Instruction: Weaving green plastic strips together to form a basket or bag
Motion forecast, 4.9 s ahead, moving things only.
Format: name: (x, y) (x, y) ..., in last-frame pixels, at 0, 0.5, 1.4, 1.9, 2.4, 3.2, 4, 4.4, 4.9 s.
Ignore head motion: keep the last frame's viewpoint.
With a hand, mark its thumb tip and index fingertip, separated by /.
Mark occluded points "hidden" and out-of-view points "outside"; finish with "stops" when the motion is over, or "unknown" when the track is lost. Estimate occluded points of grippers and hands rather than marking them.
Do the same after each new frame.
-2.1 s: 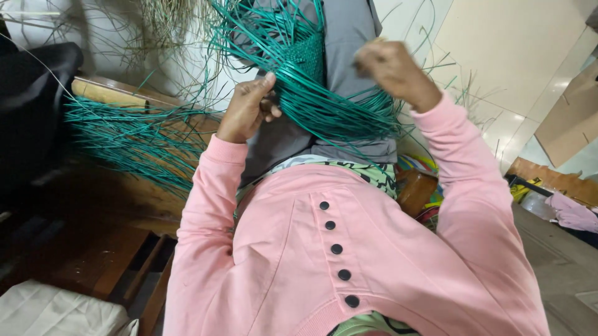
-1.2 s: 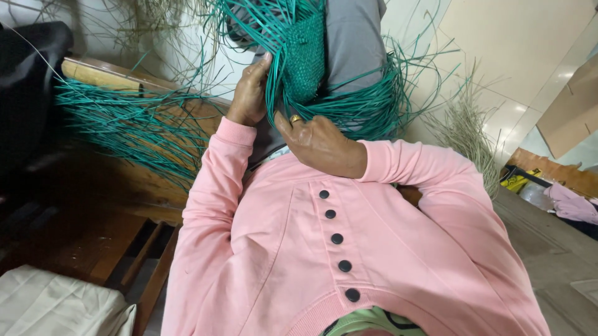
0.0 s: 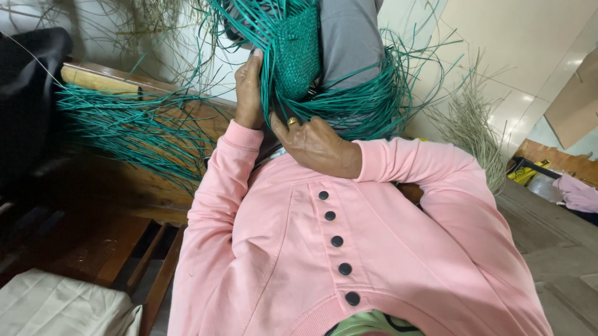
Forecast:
green woven basket with loose strip ends: (293, 51) (274, 42) (274, 46) (272, 41) (279, 38) (301, 37) (290, 33) (286, 49) (290, 47)
left hand: (257, 56)/(267, 69) (221, 40)/(238, 41) (222, 37)/(239, 41) (221, 38)/(239, 37) (235, 38)/(253, 49) (289, 71)/(284, 64) (279, 66)/(276, 62) (280, 68)/(271, 65) (271, 61)/(272, 73)
right hand: (289, 132)/(274, 108) (295, 140)/(274, 103) (292, 131)/(270, 110) (300, 126)/(274, 106) (318, 108)/(321, 88) (304, 100)/(309, 103) (292, 70)/(283, 55) (286, 67)/(275, 56) (236, 125)/(237, 121)

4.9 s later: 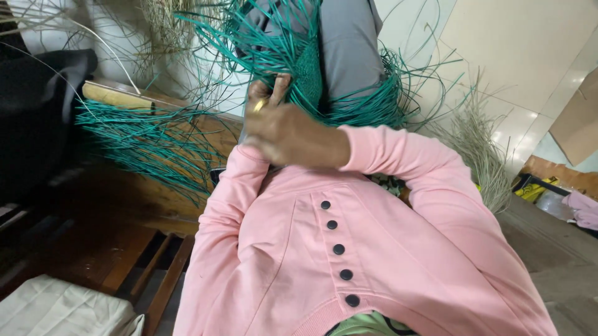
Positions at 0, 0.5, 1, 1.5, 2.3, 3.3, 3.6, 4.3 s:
single green plastic strip: hidden (241, 177) (279, 221) (246, 214) hidden hidden hidden hidden
left hand: (284, 83)/(285, 94) (294, 69)/(298, 88) (277, 107)/(279, 123) (272, 77)/(269, 110) (303, 100)/(301, 90) (291, 112)/(292, 118) (288, 112)/(284, 108) (293, 107)/(289, 105)
right hand: (251, 142)/(252, 138) (184, 288)/(180, 287) (241, 168)/(238, 163) (305, 92)/(323, 112) (306, 112)/(312, 117) (302, 99)/(296, 97) (296, 103)/(288, 101) (300, 107)/(293, 103)

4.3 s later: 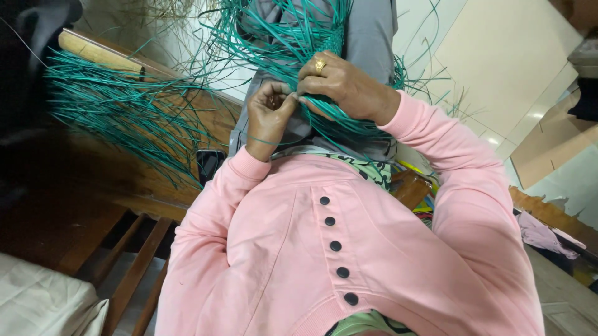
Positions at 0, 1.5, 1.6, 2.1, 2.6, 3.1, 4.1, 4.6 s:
green woven basket with loose strip ends: (316, 51) (318, 57) (317, 53) (318, 54) (319, 52) (316, 57) (313, 62) (308, 61)
left hand: (295, 98)/(291, 96) (299, 95)/(300, 91) (301, 97)/(302, 91) (300, 91)/(300, 89) (298, 89)/(300, 83) (299, 95)/(303, 80) (302, 88)/(303, 76) (301, 86)/(300, 77)
right hand: (308, 99)/(301, 94) (315, 98)/(305, 93) (307, 90)/(299, 84) (317, 95)/(302, 90) (318, 97)/(305, 90) (301, 82)/(301, 74) (328, 97)/(307, 86) (291, 62)/(298, 55)

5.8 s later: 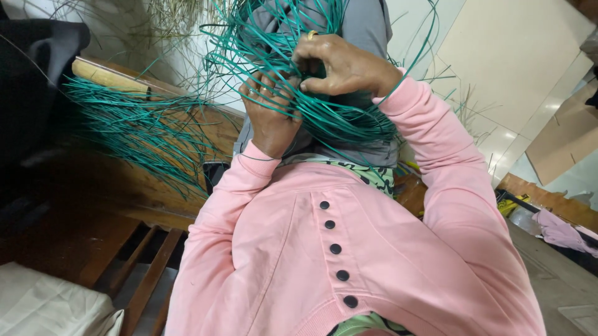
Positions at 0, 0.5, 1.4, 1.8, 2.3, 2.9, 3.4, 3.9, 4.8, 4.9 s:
green woven basket with loose strip ends: (301, 63) (305, 64) (302, 55) (307, 54) (310, 64) (311, 72) (317, 69) stops
left hand: (299, 103)/(298, 78) (291, 88)/(288, 83) (291, 89)/(286, 71) (289, 78)/(282, 72) (286, 69)/(280, 66) (243, 8)/(241, 8) outside/(179, 5) (277, 89)/(293, 99) (310, 90)/(310, 87) (311, 89)/(310, 82)
right hand: (307, 85)/(302, 69) (319, 99)/(323, 88) (283, 106)/(286, 82) (294, 118)/(292, 87) (565, 114)/(553, 88) (433, 128)/(432, 126) (414, 140)/(423, 137) (388, 71)/(383, 73) (311, 122)/(314, 121) (297, 137)/(296, 135)

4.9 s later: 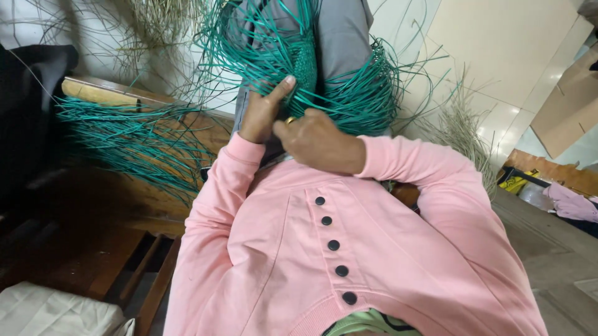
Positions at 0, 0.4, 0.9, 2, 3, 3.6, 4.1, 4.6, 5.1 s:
green woven basket with loose strip ends: (299, 63) (298, 70) (296, 67) (290, 59) (288, 53) stops
left hand: (293, 83)/(292, 76) (291, 91)/(288, 78) (276, 105)/(275, 112) (281, 104)/(283, 102) (276, 99)/(279, 111) (277, 101)/(275, 93) (252, 95)/(256, 96) (279, 99)/(282, 104) (281, 103)/(282, 102)
right hand: (284, 133)/(282, 130) (273, 140)/(269, 140) (282, 139)/(280, 142) (285, 95)/(270, 96) (292, 94)/(281, 94) (282, 99)/(271, 89) (297, 107)/(282, 101) (295, 104)/(285, 100) (269, 88)/(264, 82)

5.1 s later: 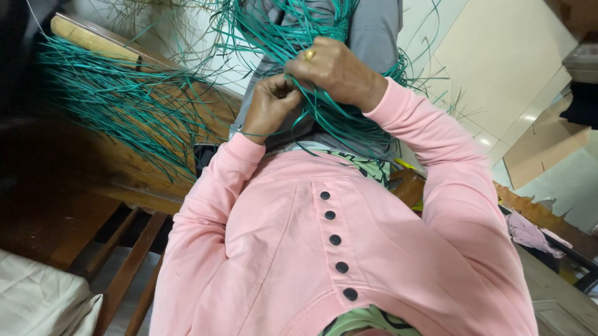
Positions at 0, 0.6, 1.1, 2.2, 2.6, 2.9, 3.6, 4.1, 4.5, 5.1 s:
green woven basket with loose strip ends: (320, 43) (319, 44) (318, 43) (317, 44) (316, 45) (313, 48) (312, 52) (312, 51) (313, 52) (309, 35)
left hand: (298, 93)/(299, 93) (297, 86)/(300, 84) (297, 85)/(304, 79) (302, 84)/(304, 81) (304, 80)/(304, 74) (299, 83)/(298, 76) (300, 84)/(302, 71) (299, 78)/(300, 77) (298, 78)/(293, 72) (310, 67)/(303, 66)
right hand: (293, 76)/(290, 69) (313, 91)/(302, 83) (314, 88)/(309, 83) (315, 80)/(306, 72) (310, 74)/(300, 66) (304, 70)/(305, 59) (296, 60)/(302, 47) (309, 72)/(303, 69) (302, 66)/(306, 57) (293, 117)/(294, 59)

